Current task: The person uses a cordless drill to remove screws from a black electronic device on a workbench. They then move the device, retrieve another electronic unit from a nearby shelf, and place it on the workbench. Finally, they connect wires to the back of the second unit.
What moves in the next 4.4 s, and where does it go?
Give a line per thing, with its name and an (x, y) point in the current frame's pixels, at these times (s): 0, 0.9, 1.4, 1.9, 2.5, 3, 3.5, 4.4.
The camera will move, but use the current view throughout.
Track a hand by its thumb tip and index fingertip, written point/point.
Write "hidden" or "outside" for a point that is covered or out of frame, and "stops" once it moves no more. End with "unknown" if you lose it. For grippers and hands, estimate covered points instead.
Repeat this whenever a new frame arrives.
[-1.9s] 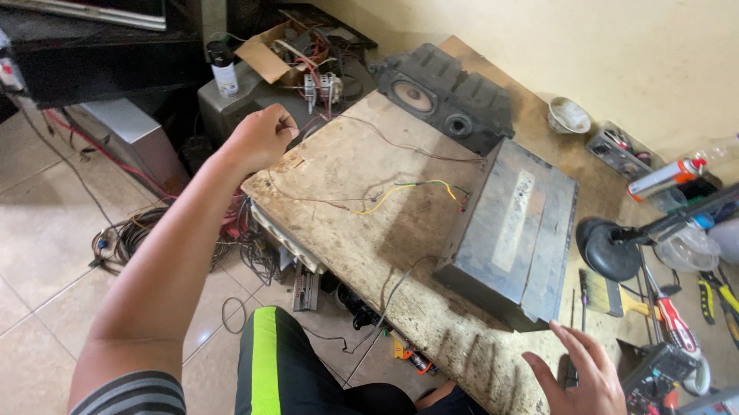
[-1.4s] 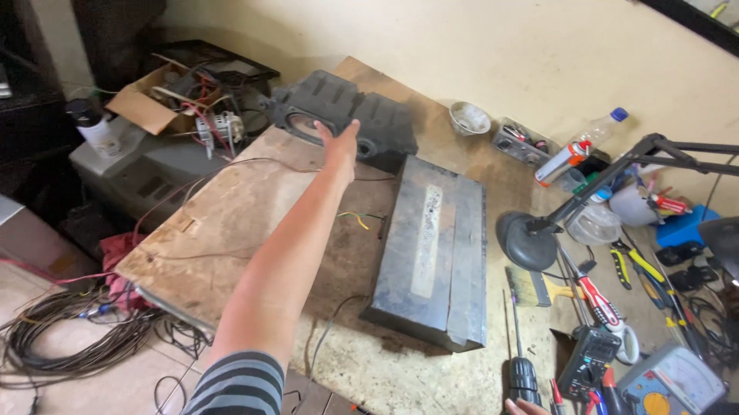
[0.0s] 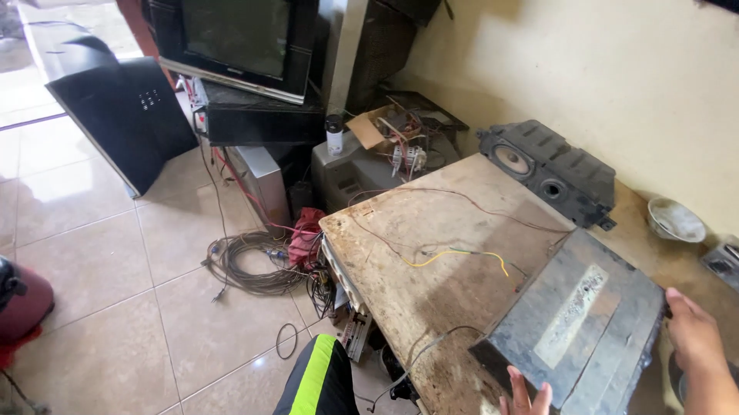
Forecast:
black amplifier box with knobs: (574, 326) (635, 325) (654, 318) (559, 316) (606, 350) (573, 346) (558, 342) (535, 328)
left hand: (539, 405)/(541, 377) (608, 414)/(551, 319) (535, 301)/(497, 257) (481, 221)/(469, 217) outside outside outside outside
right hand: (670, 290)/(670, 292) outside outside outside outside outside outside outside

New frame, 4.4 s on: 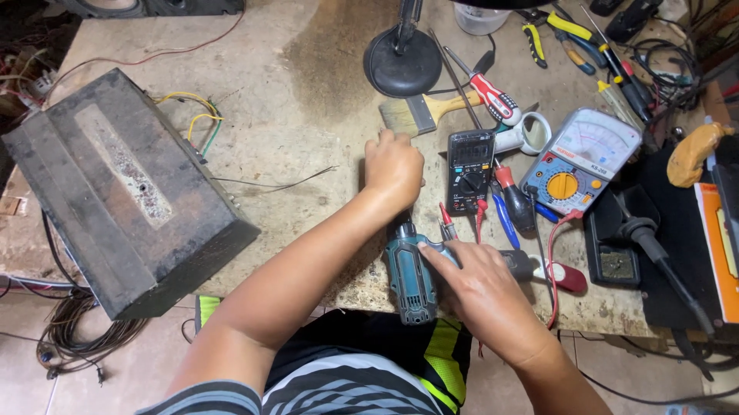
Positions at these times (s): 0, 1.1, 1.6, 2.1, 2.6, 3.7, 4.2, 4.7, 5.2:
black amplifier box with knobs: (127, 190) (127, 190) (127, 190) (127, 190) (98, 180) stops
teal cordless drill: (418, 271) (458, 293) (424, 291) (415, 282) (379, 267) (331, 281) (331, 286) (328, 284) (325, 282)
left hand: (423, 180)/(414, 169) (243, 226)/(252, 222) (220, 237)/(231, 233) (216, 236)/(223, 232) (167, 204)/(157, 169) (153, 204)/(154, 166) stops
right hand: (466, 289)/(425, 246) (449, 323)/(419, 293) (391, 340)/(390, 324) (384, 332)/(382, 320) (351, 319)/(352, 294) (303, 330)/(316, 300) (301, 337)/(311, 313) (300, 336)/(309, 311) (298, 332)/(311, 295)

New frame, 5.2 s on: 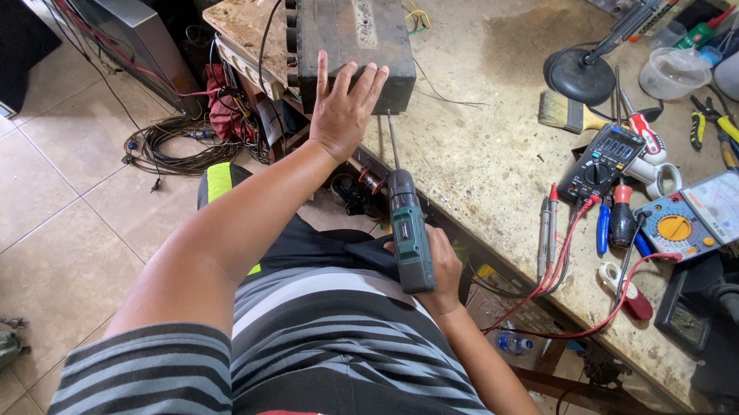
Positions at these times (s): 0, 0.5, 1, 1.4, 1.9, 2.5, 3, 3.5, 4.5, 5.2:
black amplifier box with knobs: (353, 48) (353, 46) (355, 43) (357, 46) (384, 38) (394, 52) (378, 28) (385, 27) stops
teal cordless drill: (410, 236) (409, 234) (424, 238) (530, 277) (568, 262) (564, 268) (538, 283) (523, 291) (543, 281) (487, 256)
left hand: (356, 93)/(385, 66) (356, 96)/(387, 67) (355, 95)/(386, 67) (337, 103)/(290, 63) (372, 118)/(369, 95) (388, 106)/(377, 72) (380, 101)/(372, 65) (435, 121)/(440, 124) (392, 174)/(396, 174) (390, 109)/(385, 67)
right hand: (389, 246)/(415, 228) (389, 245)/(416, 225) (401, 250)/(420, 237) (490, 280)/(503, 279) (538, 252)/(526, 271) (533, 259)/(524, 271) (510, 288)/(497, 286) (495, 296)/(476, 291) (538, 298)/(499, 264) (468, 265)/(452, 272)

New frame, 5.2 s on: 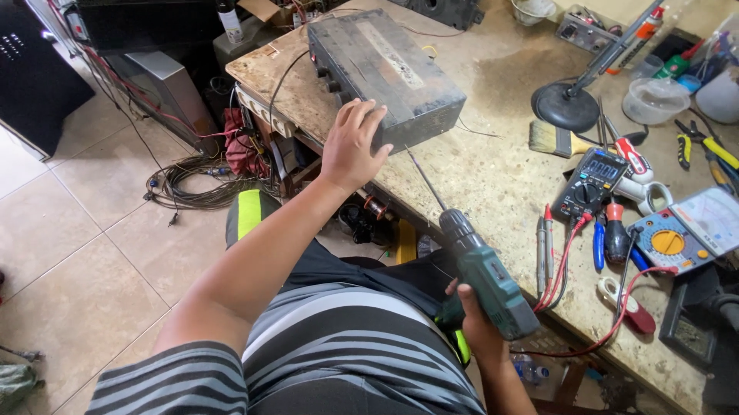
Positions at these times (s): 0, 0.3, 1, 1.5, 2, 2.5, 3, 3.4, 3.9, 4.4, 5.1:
teal cordless drill: (485, 277) (478, 270) (473, 263) (472, 263) (473, 262) (470, 263) (472, 264) (469, 262) (469, 258) (467, 253) (459, 256)
left hand: (389, 144)/(382, 109) (387, 149)/(383, 113) (382, 153)/(380, 116) (382, 153)/(380, 117) (381, 153)/(380, 116) (381, 153)/(380, 117) (381, 153)/(379, 117) (381, 152)/(378, 116) (381, 153)/(378, 116) (375, 151)/(374, 114) (374, 154)/(371, 118)
right hand: (466, 285)/(453, 293) (460, 273)/(444, 291) (459, 264)/(439, 278) (460, 263)/(440, 279) (460, 263)/(440, 279) (457, 265)/(438, 281) (457, 263)/(439, 262) (455, 262)/(440, 261) (460, 257)/(438, 260) (454, 252)/(432, 254) (453, 251)/(428, 257)

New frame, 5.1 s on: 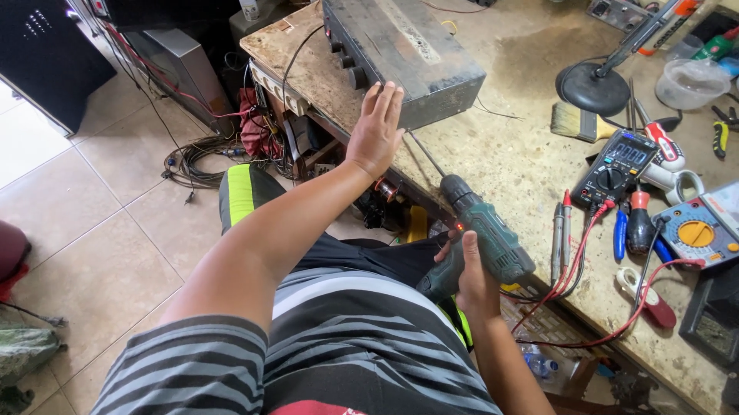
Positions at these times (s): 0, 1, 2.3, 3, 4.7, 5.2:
black amplifier box with knobs: (402, 55) (425, 51) (450, 76) (398, 79) stops
teal cordless drill: (485, 234) (550, 184) (532, 245) stops
black power cord with plug: (288, 69) (288, 69) hidden (335, 117) (278, 94) (282, 93)
left hand: (399, 130)/(398, 91) (301, 148)/(282, 141) (375, 46)/(366, 55) (323, 200)/(307, 180) (287, 221)/(288, 212) (209, 172)/(207, 183)
right hand: (479, 229)/(451, 235) (539, 226)/(561, 204) (492, 168)/(514, 151) (382, 226)/(382, 211) (327, 213)/(323, 226) (350, 241)/(348, 252)

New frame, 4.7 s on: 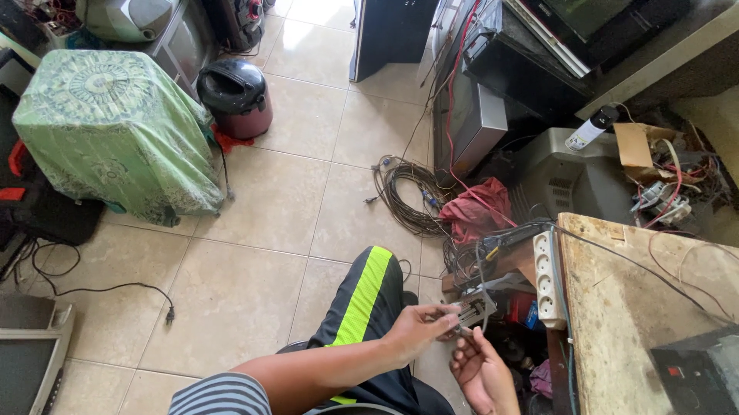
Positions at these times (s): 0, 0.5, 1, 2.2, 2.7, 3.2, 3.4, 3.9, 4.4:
black amplifier box with knobs: (702, 375) (702, 375) (702, 375) (702, 375) (702, 375) outside outside outside outside
black power cord with plug: (566, 233) (563, 229) (561, 236) (528, 212) (539, 209) (570, 217) stops
left hand: (456, 320)/(462, 310) (444, 222)/(432, 225) (482, 257)/(474, 243) (519, 281)/(516, 265) (563, 284)/(562, 268) (632, 339)/(653, 323) (635, 348)/(666, 341) (655, 349)/(685, 334) (647, 352)/(666, 337)
right hand: (477, 328)/(464, 334) (469, 368)/(455, 367) outside outside outside outside outside outside outside

